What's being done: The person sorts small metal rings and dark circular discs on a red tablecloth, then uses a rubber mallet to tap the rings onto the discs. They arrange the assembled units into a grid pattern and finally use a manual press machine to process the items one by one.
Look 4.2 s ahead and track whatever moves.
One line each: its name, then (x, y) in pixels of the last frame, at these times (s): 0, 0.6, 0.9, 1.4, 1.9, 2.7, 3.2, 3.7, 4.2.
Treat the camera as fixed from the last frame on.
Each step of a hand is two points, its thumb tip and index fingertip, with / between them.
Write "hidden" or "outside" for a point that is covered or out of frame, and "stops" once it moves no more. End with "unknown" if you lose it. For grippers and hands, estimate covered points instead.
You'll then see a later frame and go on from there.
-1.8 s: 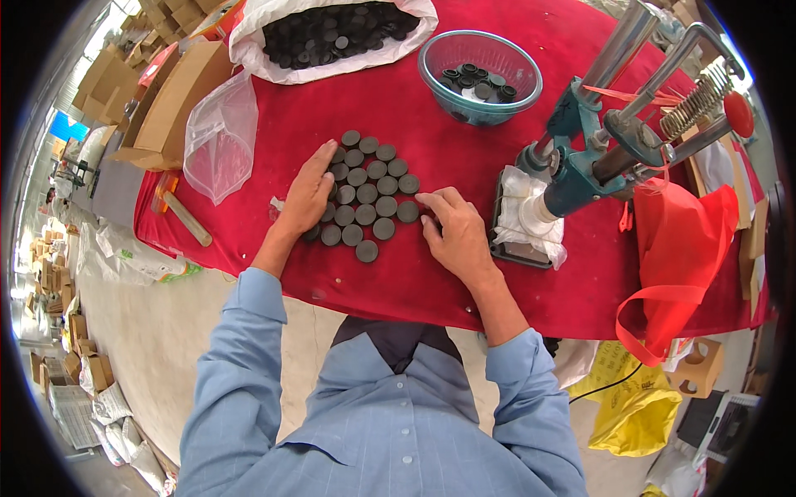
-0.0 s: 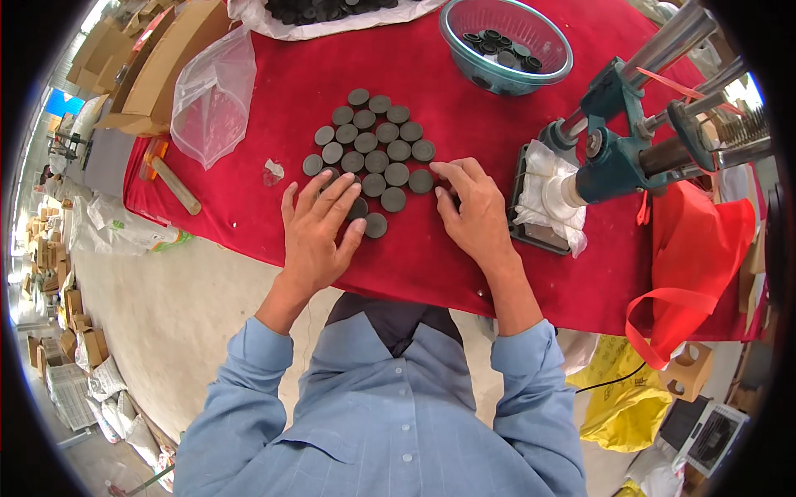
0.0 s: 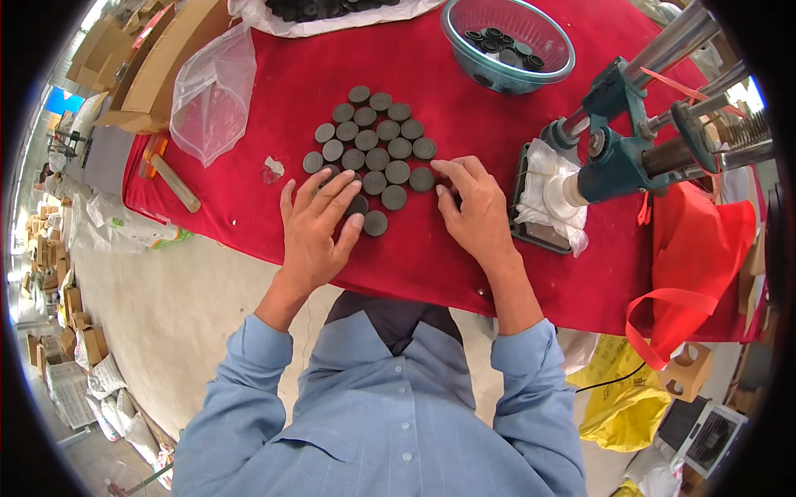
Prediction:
dark round disc: (374, 224) (374, 224) (378, 217) stops
left hand: (355, 218)/(356, 182) (328, 232)/(283, 181) (368, 230)/(297, 172) (353, 215)/(334, 169) (326, 213)/(317, 170) (362, 247)/(366, 206) (387, 256)/(394, 215) (365, 257)/(352, 211) (360, 216)/(311, 168)
right hand: (440, 191)/(436, 166) (433, 193)/(436, 164) (419, 206)/(432, 159) (420, 205)/(434, 164) (423, 197)/(433, 162) (430, 196)/(434, 166) (433, 194)/(434, 164) (430, 194)/(433, 163) (406, 211)/(427, 164)

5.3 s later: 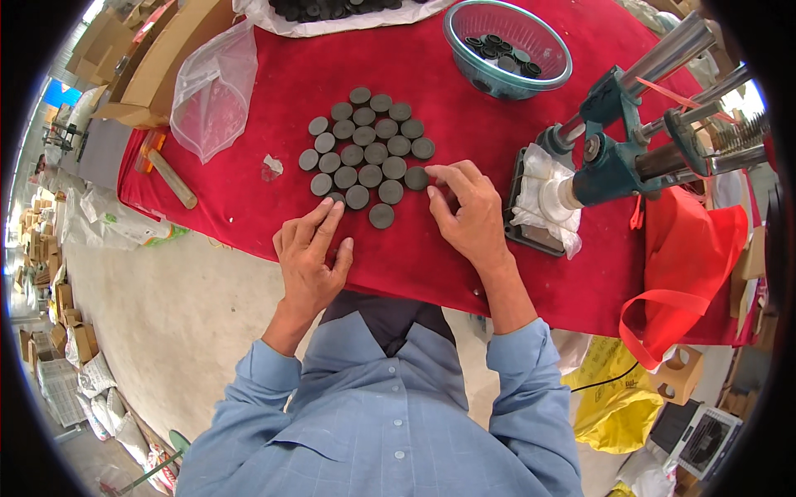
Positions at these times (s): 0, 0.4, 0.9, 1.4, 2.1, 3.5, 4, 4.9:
cluster of dark discs: (364, 153) (365, 152) (363, 151) (372, 152) (381, 161) (387, 176) stops
left hand: (342, 242)/(340, 203) (328, 219)/(319, 180) (369, 122)/(362, 90) (338, 114)/(336, 85) (365, 132)/(370, 98) (347, 225)/(321, 168) (343, 226)/(324, 175) (336, 229)/(326, 183)
right hand: (433, 191)/(430, 171) (434, 195)/(421, 174) (437, 186)/(432, 165) (452, 175)/(448, 156) (382, 110)/(377, 92) (439, 165)/(443, 147) (481, 183)/(469, 157) (472, 170)/(450, 140)

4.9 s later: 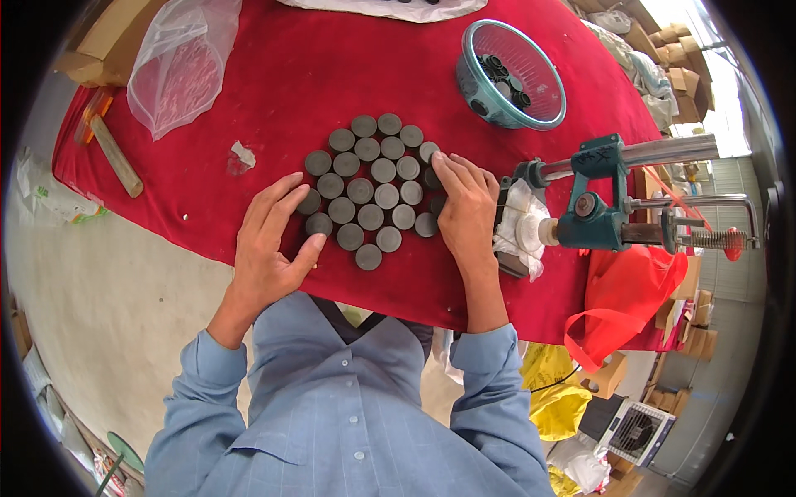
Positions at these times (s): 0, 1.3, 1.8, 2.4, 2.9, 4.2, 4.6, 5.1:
press lever with red knob: (703, 241) (703, 241) (703, 241) (703, 241) (703, 241) (703, 241) (677, 272) (604, 303)
dark round disc: (318, 226) (318, 226) (318, 226) (318, 226) (318, 231) (542, 248) (550, 252) (565, 257)
left hand: (310, 238)/(306, 187) (341, 246)/(307, 161) (337, 242)/(304, 159) (326, 267)/(289, 167) (317, 234)/(306, 205) (511, 232)/(513, 192) (511, 231)/(514, 191) (407, 232)/(414, 211)
right hand: (451, 188)/(437, 155) (418, 257)/(447, 217) (365, 253)/(433, 204) (395, 273)/(419, 230) (427, 246)/(437, 219) (726, 266)/(726, 236) (725, 275)/(715, 252) (578, 379)/(573, 370)

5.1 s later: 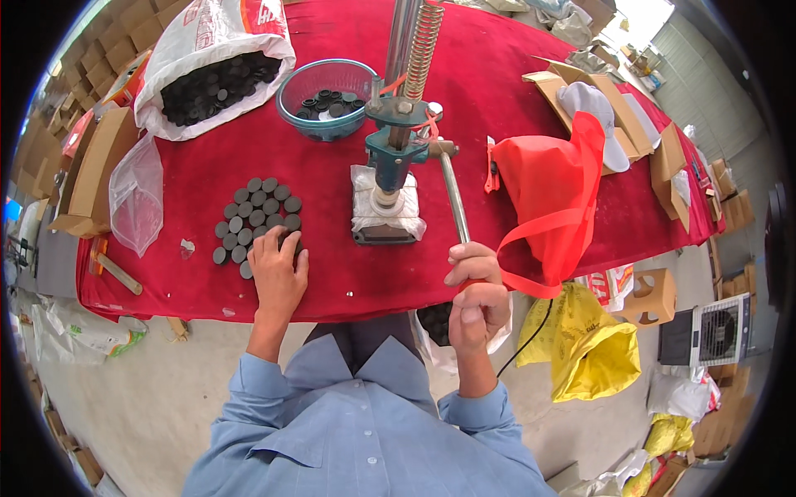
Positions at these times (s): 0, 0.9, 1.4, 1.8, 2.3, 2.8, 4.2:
press lever with red knob: (458, 214) (469, 139) (460, 208) (460, 208) (466, 142) (462, 195) (475, 142)
dark round disc: (385, 198) (405, 187) (443, 204) stops
dark round disc: (290, 241) (378, 201) (384, 196) (391, 192) (401, 185) (434, 199) (434, 199)
dark round disc: (292, 222) (292, 222) (291, 226) (290, 229) (377, 200) (377, 201) (413, 185)
dark round disc: (274, 221) (274, 221) (274, 221) (274, 221) (274, 221) (274, 221) (377, 200)
left hand: (304, 252)/(298, 234) (398, 208)/(370, 168) (342, 217)/(331, 196) (298, 245)/(294, 218) (393, 209)/(366, 165) (395, 211)/(364, 167) (388, 206)/(370, 169)
right hand: (462, 303)/(457, 297) (520, 94)/(492, 96) (463, 290)/(462, 280) (459, 286)/(464, 276) (509, 110)/(494, 111) (466, 274)/(471, 262) (496, 108)/(490, 101)

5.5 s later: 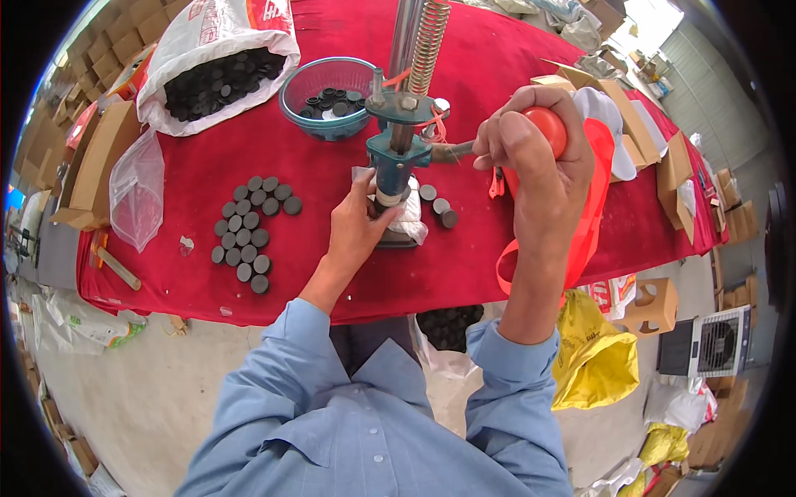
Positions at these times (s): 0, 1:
press lever with red knob: (475, 147) (470, 185)
dark round disc: (404, 193) (426, 199)
left hand: (399, 211)/(370, 168) (279, 291)/(269, 275)
right hand: (509, 117)/(505, 107) (476, 237)/(492, 218)

